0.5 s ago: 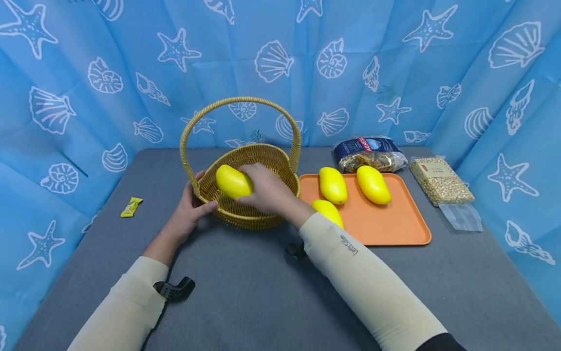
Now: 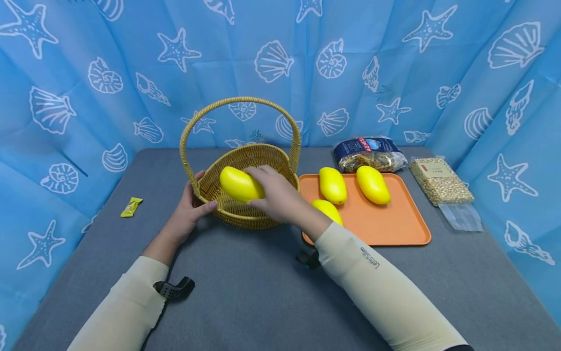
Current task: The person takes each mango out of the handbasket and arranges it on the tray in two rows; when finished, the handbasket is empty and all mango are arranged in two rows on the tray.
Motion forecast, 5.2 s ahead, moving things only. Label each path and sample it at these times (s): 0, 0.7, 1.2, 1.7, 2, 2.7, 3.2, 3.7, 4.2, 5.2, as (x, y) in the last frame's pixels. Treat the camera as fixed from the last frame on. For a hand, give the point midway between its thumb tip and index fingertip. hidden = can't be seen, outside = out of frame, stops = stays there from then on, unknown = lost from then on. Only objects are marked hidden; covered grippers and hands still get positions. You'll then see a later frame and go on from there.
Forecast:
yellow mango: (242, 185) (268, 194) (302, 199) (338, 197) (358, 196) (373, 213) (372, 218) stops
right hand: (250, 187) (276, 198) (311, 203) (347, 200) (367, 196) (380, 210) (379, 216) stops

